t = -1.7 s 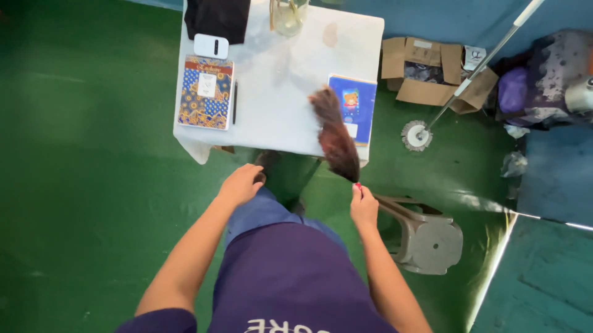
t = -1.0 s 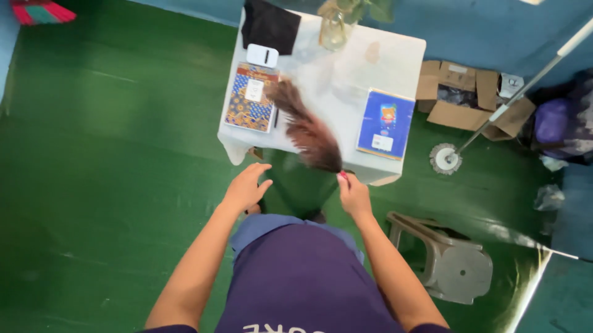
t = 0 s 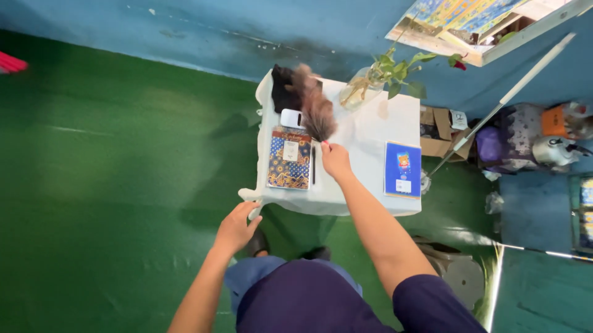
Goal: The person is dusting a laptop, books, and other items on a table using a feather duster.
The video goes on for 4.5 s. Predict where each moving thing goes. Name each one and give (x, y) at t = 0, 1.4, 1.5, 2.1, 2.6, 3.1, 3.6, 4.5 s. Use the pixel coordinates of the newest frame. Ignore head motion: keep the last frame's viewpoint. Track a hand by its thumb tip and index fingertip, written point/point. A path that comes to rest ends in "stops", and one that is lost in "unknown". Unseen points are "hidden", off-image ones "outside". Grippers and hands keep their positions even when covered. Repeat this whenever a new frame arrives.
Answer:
brown feather duster: (315, 108) (358, 181) (363, 179) (381, 176) (386, 165) (409, 148) (398, 162) (379, 174)
left hand: (260, 218)/(258, 205) (288, 205)/(293, 181) (291, 197)/(295, 176) (314, 128)/(308, 107) (341, 177)/(341, 154) (347, 227)/(348, 202) (345, 226)/(343, 201) (360, 235)/(355, 217)
right hand: (324, 142)/(327, 150) (380, 220)/(378, 224) (379, 219)/(377, 221) (400, 218)/(396, 222) (409, 202)/(406, 206) (420, 181)/(416, 185) (424, 188)/(420, 191) (397, 210)/(395, 212)

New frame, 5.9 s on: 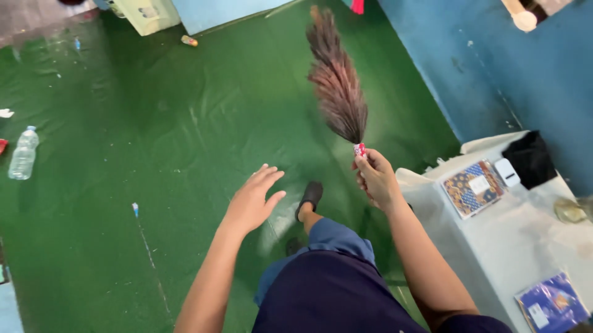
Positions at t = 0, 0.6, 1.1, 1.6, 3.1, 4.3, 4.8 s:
brown feather duster: (339, 91) (379, 50) (385, 26) outside outside outside outside
left hand: (282, 194)/(280, 173) (328, 128)/(324, 110) (335, 93)/(334, 78) (305, 19)/(305, 4) outside outside outside
right hand: (360, 157)/(356, 158) (387, 105)/(386, 108) (397, 83)/(395, 84) (373, 41)/(371, 48) outside outside outside

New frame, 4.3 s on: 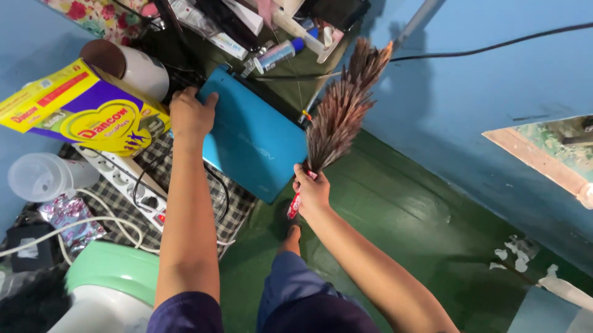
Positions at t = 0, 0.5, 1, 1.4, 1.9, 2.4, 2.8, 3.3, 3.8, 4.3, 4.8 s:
brown feather duster: (339, 116) (418, 164) outside outside outside outside outside outside outside outside outside
turquoise laptop: (252, 135) (312, 173) outside outside outside outside outside outside outside outside outside
left hand: (215, 93)/(197, 86) (281, 120)/(255, 114) (412, 283)/(422, 267) outside outside outside outside outside outside outside outside
right hand: (297, 165)/(302, 169) (355, 205)/(360, 209) outside outside outside outside outside outside outside outside outside

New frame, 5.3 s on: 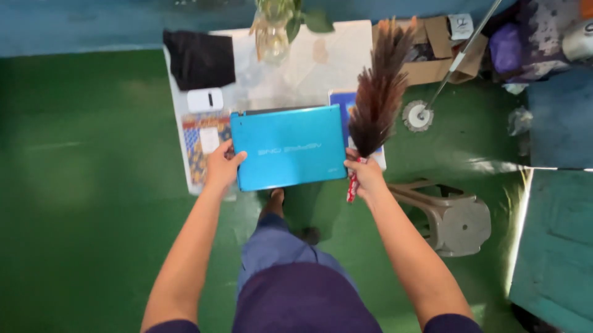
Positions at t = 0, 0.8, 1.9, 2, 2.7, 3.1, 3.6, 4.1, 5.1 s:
brown feather duster: (377, 102) (355, 76) (362, 78) (362, 78) (362, 78) (362, 78) (363, 76) (377, 102) (314, 141)
turquoise laptop: (289, 148) (286, 119) (285, 118) (286, 117) (284, 98) (285, 94) (281, 108) (286, 107) (280, 119)
left hand: (247, 155)/(242, 139) (251, 125)/(244, 115) (250, 151)/(241, 149) (249, 151)/(241, 148) (226, 59)/(222, 49) (227, 58)/(221, 34) (239, 131)/(224, 115) (247, 65)/(245, 46) (265, 158)/(270, 149)
right hand: (344, 164)/(346, 152) (336, 132)/(338, 124) (335, 142)/(337, 134) (337, 140)/(338, 133) (344, 59)/(346, 39) (344, 54)/(350, 24) (357, 136)/(370, 124) (376, 149)/(374, 158) (350, 169)/(356, 171)

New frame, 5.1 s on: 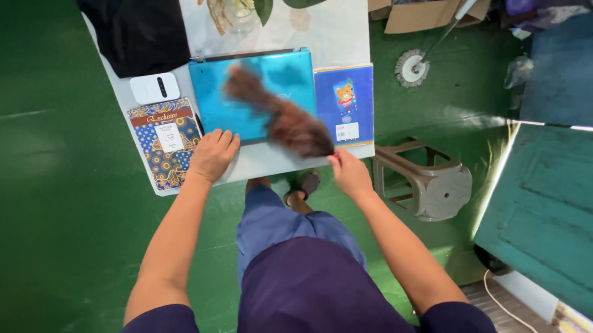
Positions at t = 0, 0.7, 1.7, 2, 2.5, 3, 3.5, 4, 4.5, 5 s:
brown feather duster: (289, 122) (343, 139) (319, 180) (196, 194) (180, 195) (338, 181) (398, 165) (368, 145) (356, 116) (242, 141)
left hand: (231, 147)/(235, 137) (247, 171)/(250, 158) (254, 257)/(253, 242) (181, 292)/(175, 278) (135, 301)/(133, 288) (227, 263)/(229, 249) (327, 188)/(335, 157) (328, 182)/(335, 155) (322, 190)/(324, 158) (219, 281)/(206, 258)
right hand: (329, 157)/(336, 158) (365, 188)/(369, 191) (351, 229)/(355, 225) (243, 218)/(255, 215) (225, 234)/(239, 235) (351, 235)/(355, 238) (413, 225)/(414, 227) (403, 193)/(407, 196) (376, 188)/(372, 180) (286, 184)/(288, 180)

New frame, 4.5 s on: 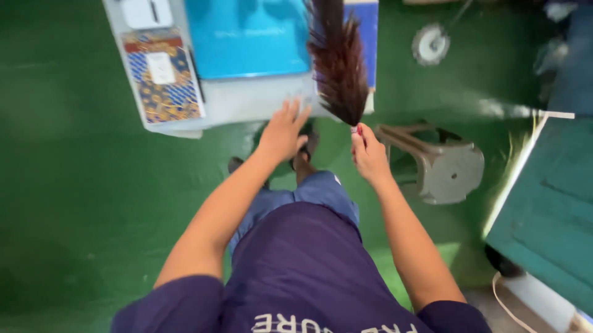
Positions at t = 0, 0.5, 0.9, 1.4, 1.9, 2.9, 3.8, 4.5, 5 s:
brown feather duster: (339, 63) (223, 86) (207, 92) (245, 131) (262, 110) (229, 93) (239, 130) (280, 80) (254, 81)
left hand: (305, 141)/(307, 107) (196, 216)/(185, 193) (156, 242)/(146, 216) (157, 249)/(154, 222) (183, 236)/(182, 210) (172, 241)/(169, 216) (160, 270)/(158, 246) (143, 272)/(137, 247) (136, 277)/(128, 251)
right hand: (355, 136)/(354, 130) (265, 128)/(270, 128) (245, 136)/(248, 146) (274, 181)/(271, 180) (285, 162)/(288, 156) (262, 143)/(267, 139) (259, 185)/(266, 178) (277, 127)/(284, 130) (265, 132)/(273, 133)

